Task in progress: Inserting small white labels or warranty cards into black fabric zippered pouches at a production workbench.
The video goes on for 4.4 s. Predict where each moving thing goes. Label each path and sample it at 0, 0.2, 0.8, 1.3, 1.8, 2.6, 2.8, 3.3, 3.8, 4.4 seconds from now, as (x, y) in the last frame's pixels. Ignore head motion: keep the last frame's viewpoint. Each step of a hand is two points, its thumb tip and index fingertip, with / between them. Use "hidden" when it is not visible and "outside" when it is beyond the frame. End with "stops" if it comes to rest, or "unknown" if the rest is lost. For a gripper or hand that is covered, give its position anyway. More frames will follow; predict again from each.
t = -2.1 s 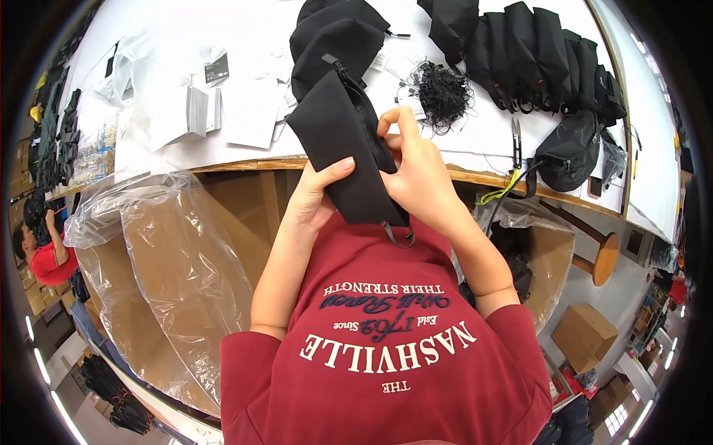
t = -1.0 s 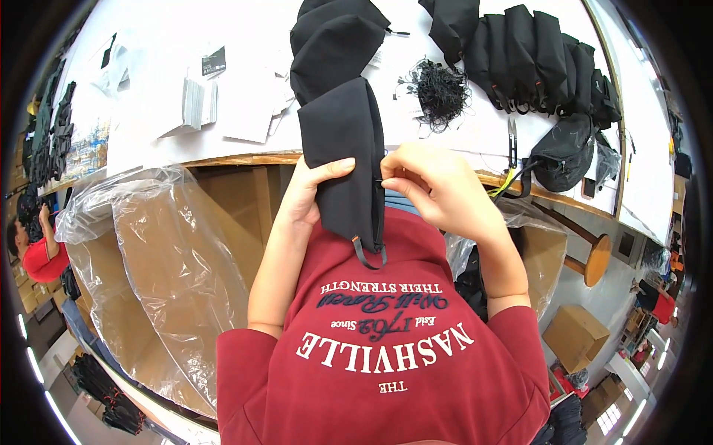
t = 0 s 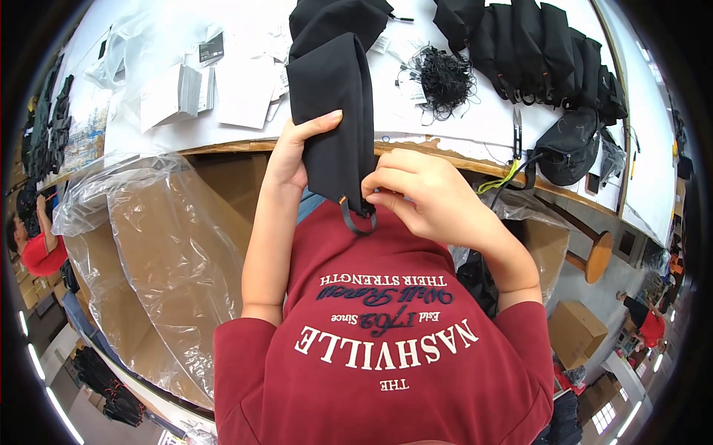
black zippered pouch: (334, 122) (338, 122) (349, 150) (370, 126) (392, 156) (609, 67) (604, 69) stops
folded black and white hang tag: hidden hidden hidden hidden hidden (244, 89) (244, 92) (228, 92) (214, 98) (257, 128)
left hand: (336, 115)/(340, 102) (341, 118)/(344, 103) (358, 168)/(351, 139) (308, 130)/(313, 111) (304, 145)/(310, 136) (246, 110)/(222, 92) (250, 110)/(225, 92) (223, 97)/(201, 96) (217, 95)/(201, 94) (279, 128)/(262, 112)
right hand: (379, 199)/(378, 194) (382, 198)/(382, 188) (402, 135)/(397, 95) (397, 160)/(382, 109) (439, 152)/(437, 140) (575, 89)/(584, 62) (479, 105)/(489, 99) (514, 87)/(510, 90) (550, 16)/(534, 6) (459, 86)/(457, 79)

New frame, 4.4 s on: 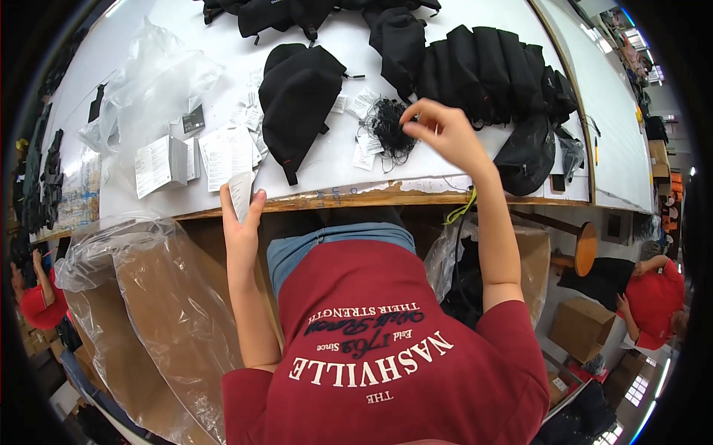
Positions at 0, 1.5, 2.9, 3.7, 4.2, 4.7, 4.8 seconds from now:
black zippered pouch: (301, 111) (301, 111) (301, 111) (308, 106) (324, 143) stops
folded black and white hang tag: (241, 194) (296, 200) (323, 251) (326, 212) (341, 190) (334, 204) (342, 192)
thin black tag string: hidden (469, 97) (330, 225) (324, 214) (321, 208) (336, 194) (342, 200)
left hand: (260, 192)/(244, 178) (312, 204)/(306, 193) (324, 222)/(325, 222) (295, 183)/(290, 177) (312, 210)/(313, 202) (297, 205)/(297, 201) (317, 210)/(315, 205)
right hand: (409, 131)/(407, 124) (481, 74)/(474, 74) (337, 226)/(339, 220) (336, 204)/(336, 204) (332, 211)/(330, 204) (366, 197)/(368, 189) (363, 199)/(364, 193)

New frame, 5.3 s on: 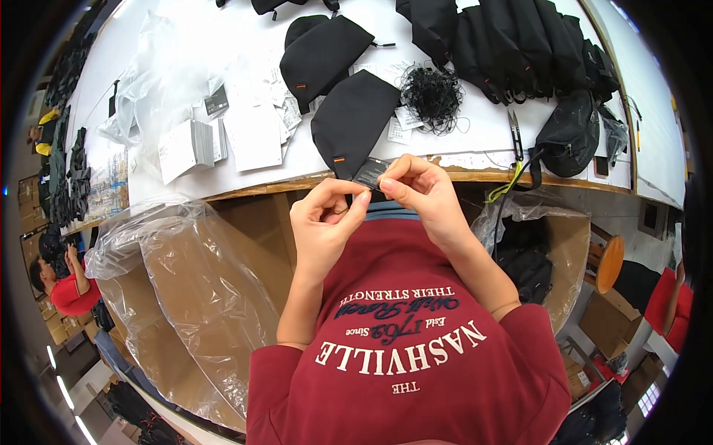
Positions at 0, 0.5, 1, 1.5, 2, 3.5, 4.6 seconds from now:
black zippered pouch: (353, 121) (353, 122) (353, 120) (359, 114) (364, 134) (348, 211) (378, 249)
folded black and white hang tag: (371, 174) (372, 174) (378, 174) (399, 194) (397, 215) hidden hidden
thin black tag string: (374, 188) (375, 193) (390, 192) (387, 201) hidden hidden hidden
left hand: (365, 196)/(360, 194) (368, 201)/(363, 199) (381, 199)/(376, 198) (378, 207)/(374, 204) (359, 210)/(360, 196) (334, 235)/(327, 227) (371, 262)/(364, 250)
right hand: (385, 184)/(386, 184) (381, 194)/(387, 194) (395, 192)/(405, 192) (417, 155)/(410, 155) (389, 145)/(383, 153) (398, 232)/(392, 200) (439, 135)/(426, 155)

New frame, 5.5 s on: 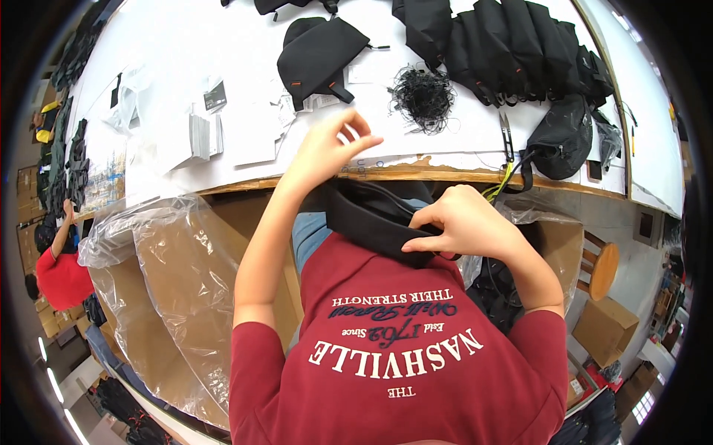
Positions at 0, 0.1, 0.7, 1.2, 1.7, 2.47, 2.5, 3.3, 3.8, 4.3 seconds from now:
black zippered pouch: (377, 220) (379, 221) (393, 202) (330, 151) (358, 175) (369, 196) (366, 197) (322, 147) (341, 123) (377, 174)
small white label: (323, 102) (323, 102) (386, 165) hidden hidden hidden hidden hidden hidden hidden
left hand: (383, 148)/(371, 145) (388, 138)/(370, 127) (366, 169)/(364, 157) (293, 168)/(323, 144) (355, 174)/(356, 148) (359, 137)/(365, 120) (361, 133)/(366, 125) (294, 71)/(308, 70) (295, 89)/(313, 88) (325, 171)/(305, 122)
right hand: (409, 251)/(419, 235) (409, 250)/(421, 235) (416, 223)/(425, 215) (381, 197)/(389, 183) (409, 127)/(421, 106) (399, 144)/(401, 137) (399, 143)/(400, 136) (368, 216)/(368, 211) (390, 198)/(354, 173) (414, 165)/(414, 132)

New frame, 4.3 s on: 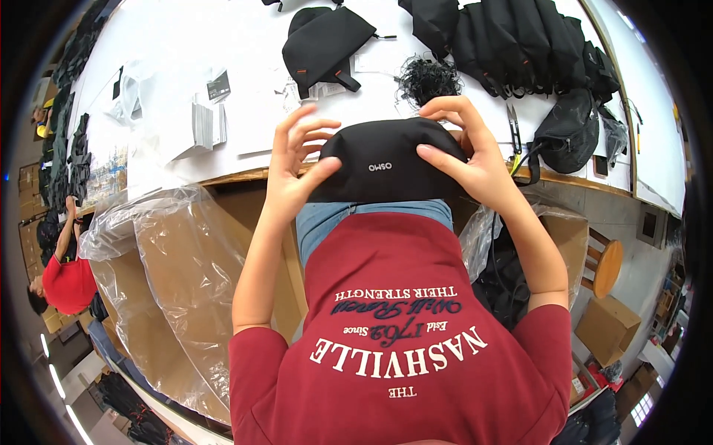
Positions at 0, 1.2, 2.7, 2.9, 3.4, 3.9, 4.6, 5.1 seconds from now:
black zippered pouch: (384, 162) (447, 135) (571, 41) (571, 41) (571, 41) (571, 41) hidden hidden
folded black and white hang tag: hidden hidden (251, 121) (254, 118) (234, 129) (342, 163) (359, 197) (364, 185)
thin black tag string: hidden hidden (475, 100) (491, 91) (494, 104) (372, 152) (374, 179) (368, 173)
left hand: (331, 157)/(311, 108) (343, 203)/(328, 145) (303, 162)/(300, 156) (279, 131)/(239, 117) (256, 133)/(218, 118) (351, 167)/(345, 148) (356, 174)/(364, 172) (326, 120)/(323, 119)
right hand: (423, 151)/(423, 118) (502, 142)/(512, 120) (498, 99)/(500, 99) (511, 71)/(505, 71) (514, 61)/(499, 61) (380, 158)/(380, 153) (381, 182)/(382, 173) (374, 172)/(374, 175)

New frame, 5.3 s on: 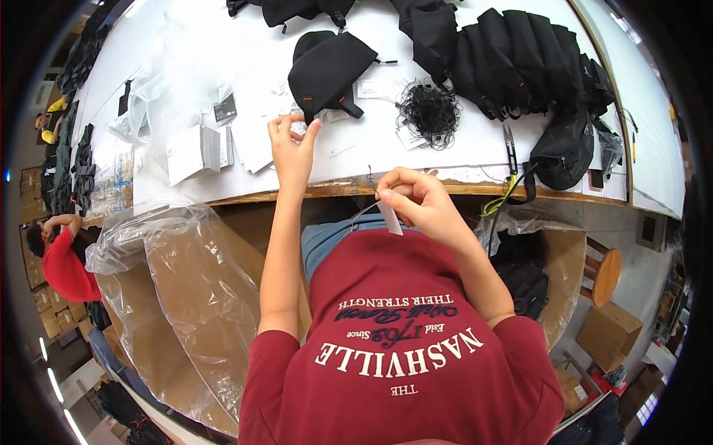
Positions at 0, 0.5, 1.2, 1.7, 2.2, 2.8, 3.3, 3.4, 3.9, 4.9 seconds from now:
black zippered pouch: (331, 72) (356, 122) (357, 126) (354, 126) (355, 129) (357, 130) (365, 137) (368, 140) (368, 192) (361, 205)
folded black and white hang tag: (387, 215) (378, 203) (366, 188) (372, 166) (367, 174) (370, 175) (390, 208) (399, 225) hidden hidden
thin black tag string: (375, 197) (364, 169) (353, 177) (373, 188) (371, 188) (374, 188) hidden hidden hidden hidden
left hand: (317, 122)/(303, 119) (351, 173)/(356, 159) (331, 174)/(331, 171) (364, 193)/(362, 193) (364, 194)/(361, 195) (368, 197)/(364, 199) (383, 224)/(380, 222) (392, 239)/(391, 236) (353, 201)/(367, 180) (350, 222)/(357, 217)
right hand: (383, 194)/(382, 199) (375, 176)/(377, 172) (382, 177)/(386, 174) (381, 184)/(381, 176) (378, 184)/(380, 175) (379, 185)/(380, 177) (398, 162)/(392, 165) (394, 159)/(385, 165) (389, 196)/(398, 198) (386, 215)/(383, 206)

